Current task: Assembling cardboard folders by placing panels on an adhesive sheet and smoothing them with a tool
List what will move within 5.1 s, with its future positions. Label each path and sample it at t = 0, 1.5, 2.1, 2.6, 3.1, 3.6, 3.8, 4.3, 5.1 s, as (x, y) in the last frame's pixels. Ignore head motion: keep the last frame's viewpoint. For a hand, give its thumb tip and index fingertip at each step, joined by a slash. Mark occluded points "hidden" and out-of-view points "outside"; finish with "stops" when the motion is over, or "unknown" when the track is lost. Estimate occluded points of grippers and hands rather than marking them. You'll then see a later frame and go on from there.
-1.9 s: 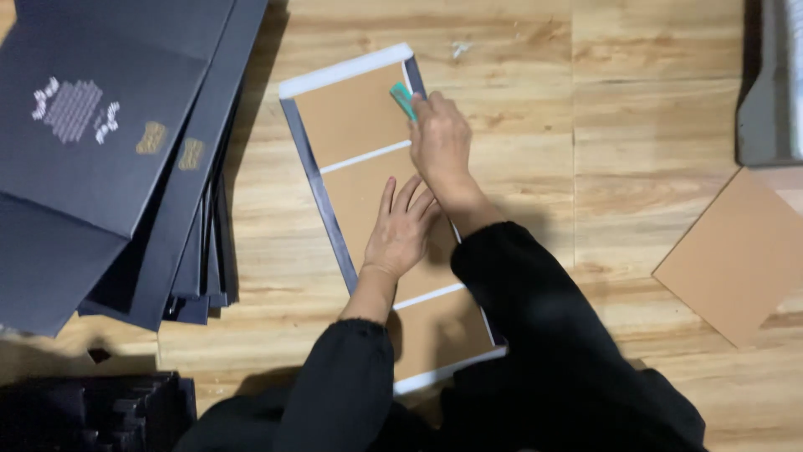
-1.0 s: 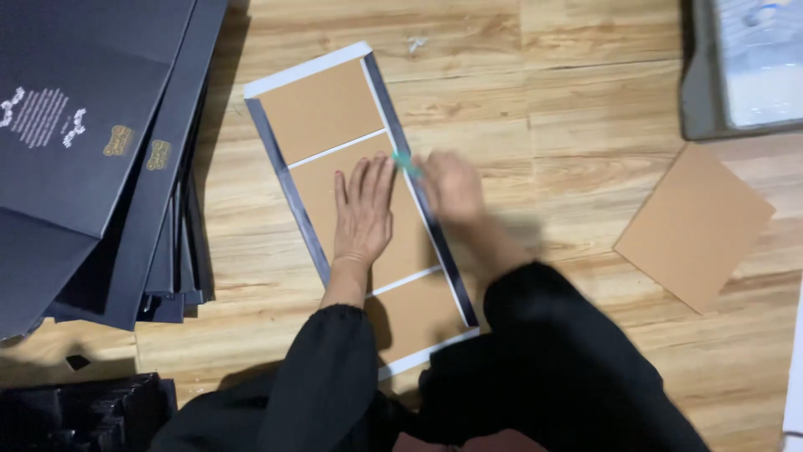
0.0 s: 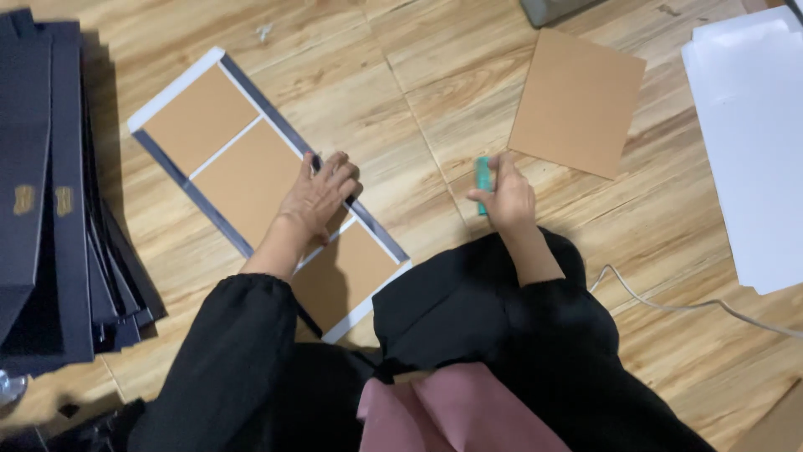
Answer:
navy folder with brown cardboard panels: (269, 196) (284, 204) (273, 211) stops
green smoothing tool: (483, 186) (488, 180) (488, 180) (488, 180) (466, 171) (410, 143) (419, 178) (425, 212) (418, 207)
left hand: (322, 245)/(352, 183) (408, 226)/(404, 133) (400, 221)/(402, 134) (403, 219)/(400, 137) (402, 218)/(395, 137) (400, 215)/(391, 136) (401, 216)/(390, 138) (403, 220)/(390, 141) (401, 217)/(399, 122)
right hand: (465, 194)/(491, 164) (417, 217)/(421, 154) (414, 222)/(407, 171) (424, 236)/(417, 199) (458, 179)/(469, 162) (410, 151)/(410, 135) (419, 193)/(420, 174) (423, 223)/(431, 207) (419, 219)/(420, 200)

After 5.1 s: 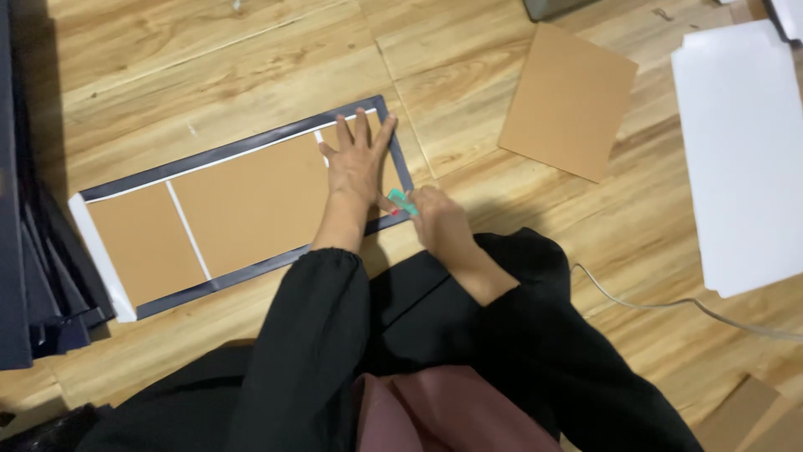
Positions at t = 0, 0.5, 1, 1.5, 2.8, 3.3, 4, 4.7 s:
navy folder with brown cardboard panels: (248, 208) (262, 210) (301, 196) (236, 136) (277, 211) (278, 213) (278, 209) (285, 211)
green smoothing tool: (405, 205) (477, 171) (492, 171) (491, 195) (486, 160) (426, 162) (431, 131) (439, 229)
left hand: (389, 216)/(390, 115) (382, 209)/(415, 180) (372, 150)/(379, 139) (34, 125)/outside (387, 218)/(407, 131) (385, 212)/(404, 130) (385, 209)/(396, 125) (385, 223)/(355, 141)
right hand: (407, 217)/(408, 198) (478, 175)/(495, 174) (504, 145)/(491, 139) (533, 143)/(477, 142) (469, 171)/(491, 153) (422, 165)/(427, 151) (422, 139)/(436, 132) (454, 225)/(451, 216)

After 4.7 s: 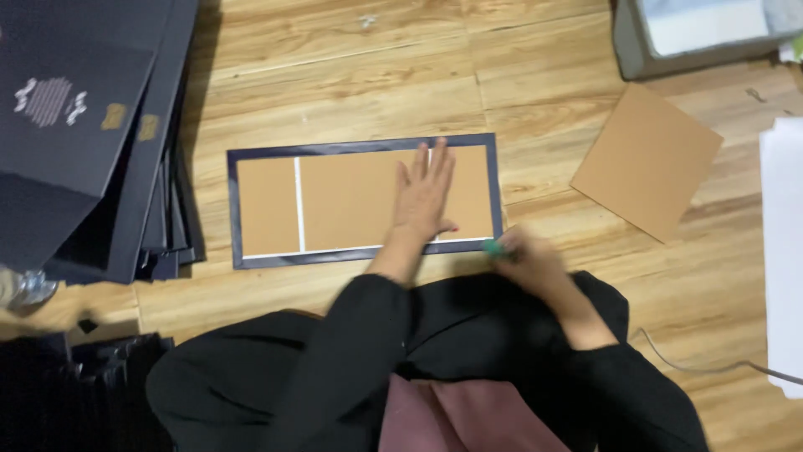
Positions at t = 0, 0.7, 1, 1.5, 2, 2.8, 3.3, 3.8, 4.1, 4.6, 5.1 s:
navy folder with brown cardboard panels: (365, 201) (360, 158) (362, 173) (349, 196) (348, 188) (350, 194) (358, 195) (364, 187) (361, 185) stops
green smoothing tool: (498, 250) (482, 168) (390, 290) (481, 103) (468, 114) (479, 147) (530, 144) stops
left hand: (450, 232)/(443, 152) (344, 176)/(333, 99) (407, 156)/(392, 122) (451, 179)/(454, 146) (439, 170)/(451, 144) (435, 170)/(444, 133) (450, 153)/(455, 129) (452, 147)/(454, 122) (451, 147)/(459, 115) (449, 151)/(448, 112) (449, 151)/(446, 111)
right hand: (514, 249)/(513, 240) (480, 186)/(490, 175) (394, 302)/(398, 287) (469, 128)/(478, 106) (462, 140)/(466, 129) (472, 176)/(487, 163) (697, 29)/(680, 9) (709, 30)/outside (535, 152)/(510, 126) (488, 136)/(469, 110) (484, 126)/(462, 107)

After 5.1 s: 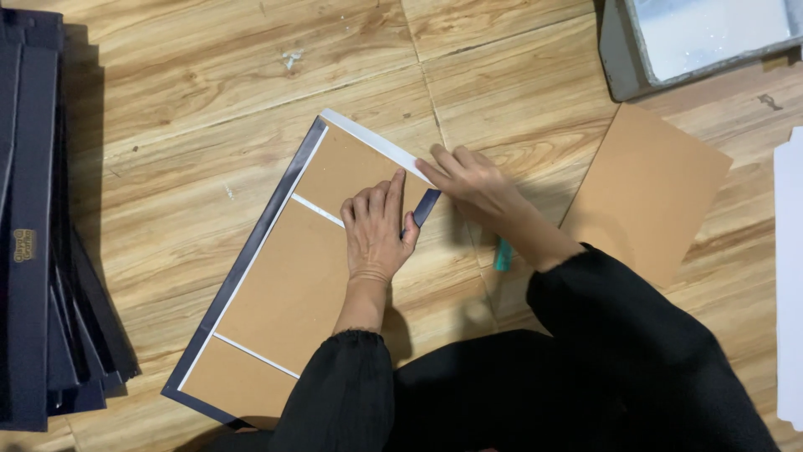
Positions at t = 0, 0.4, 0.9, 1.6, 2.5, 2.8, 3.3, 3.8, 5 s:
green smoothing tool: (503, 255) (503, 255) (503, 255) (506, 215) (417, 185) (456, 216) (343, 136) (481, 207) (395, 331)
left hand: (411, 215)/(402, 171) (411, 214)/(399, 169) (416, 213)/(428, 163) (415, 223)/(418, 183) (417, 224)/(403, 187) (431, 227)/(387, 169) (429, 234)/(374, 173) (364, 267)/(286, 205) (310, 313)/(246, 246)
right hand: (451, 180)/(422, 163) (431, 151)/(394, 149) (452, 190)/(441, 139) (490, 213)/(503, 183) (417, 191)/(423, 178) (456, 220)/(458, 207) (354, 147)/(350, 129) (472, 217)/(479, 201) (386, 347)/(389, 322)

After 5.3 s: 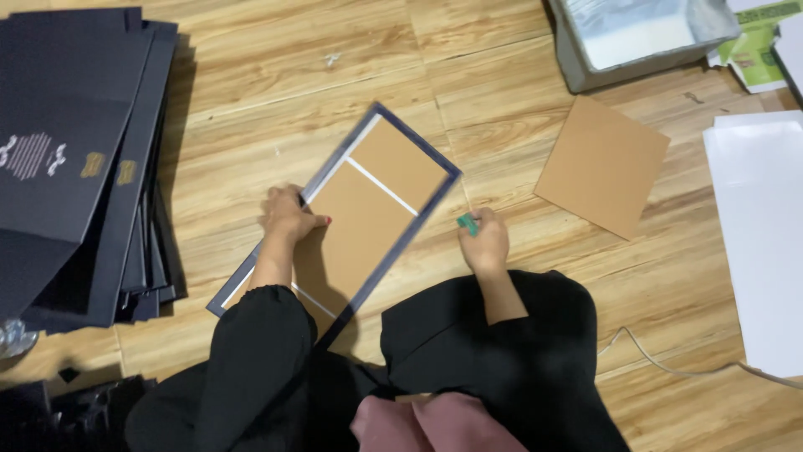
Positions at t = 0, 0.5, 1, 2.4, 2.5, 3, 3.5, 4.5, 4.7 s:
navy folder with brown cardboard panels: (336, 232) (339, 164) (364, 172) (363, 180) (351, 181) outside (82, 138) (86, 147) (86, 149)
green smoothing tool: (469, 225) (570, 215) (446, 204) (608, 302) stops
left hand: (330, 221)/(303, 191) (402, 148)/(416, 150) (382, 231)/(361, 197) (366, 238)/(338, 237) (358, 237)/(336, 229) outside (129, 293)/(49, 235) (120, 224)/(106, 198) (170, 209)/(123, 151)
right hand: (465, 229)/(473, 218) (582, 201)/(587, 193) (444, 205)/(448, 191) (450, 233)/(464, 219) (448, 243)/(456, 231) (445, 226)/(452, 208) (436, 228)/(443, 205) stops

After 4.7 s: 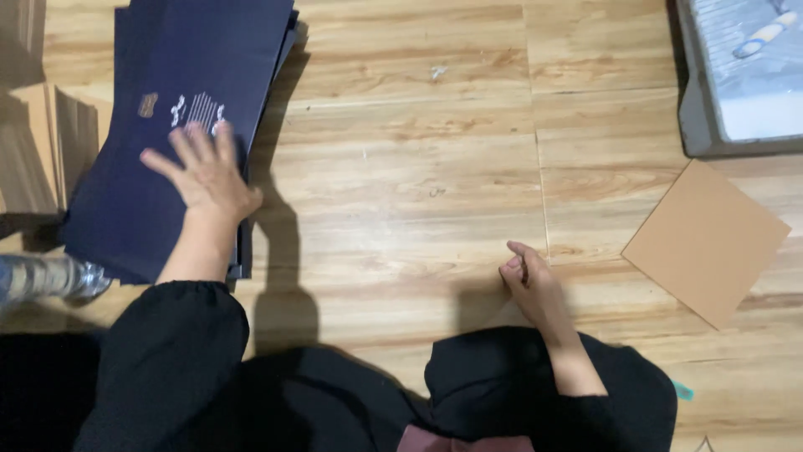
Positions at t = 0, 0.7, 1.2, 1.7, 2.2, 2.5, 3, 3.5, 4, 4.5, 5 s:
navy folder with brown cardboard panels: (191, 119) (146, 100) (173, 97) (156, 99) stops
loose brown cardboard panel: (706, 242) (706, 242) (706, 242) (706, 242) (706, 242) (706, 242) (706, 242) (708, 245) (744, 241) (728, 263) (728, 263)
left hand: (254, 193)/(226, 130) (259, 107)/(251, 64) (226, 241)/(178, 210) (281, 346)/(264, 308) (203, 299)/(189, 304) (184, 265)/(141, 252) (225, 183)/(143, 170) (225, 194)/(170, 180) (229, 191)/(185, 160) (291, 230)/(291, 205) (342, 265)/(367, 234)
right hand: (503, 269)/(510, 246) (514, 257)/(515, 238) (515, 270)/(522, 249) outside outside (711, 280)/(706, 284) (651, 256)/(736, 254) (624, 254)/(693, 249) (710, 272)/(735, 253) outside outside

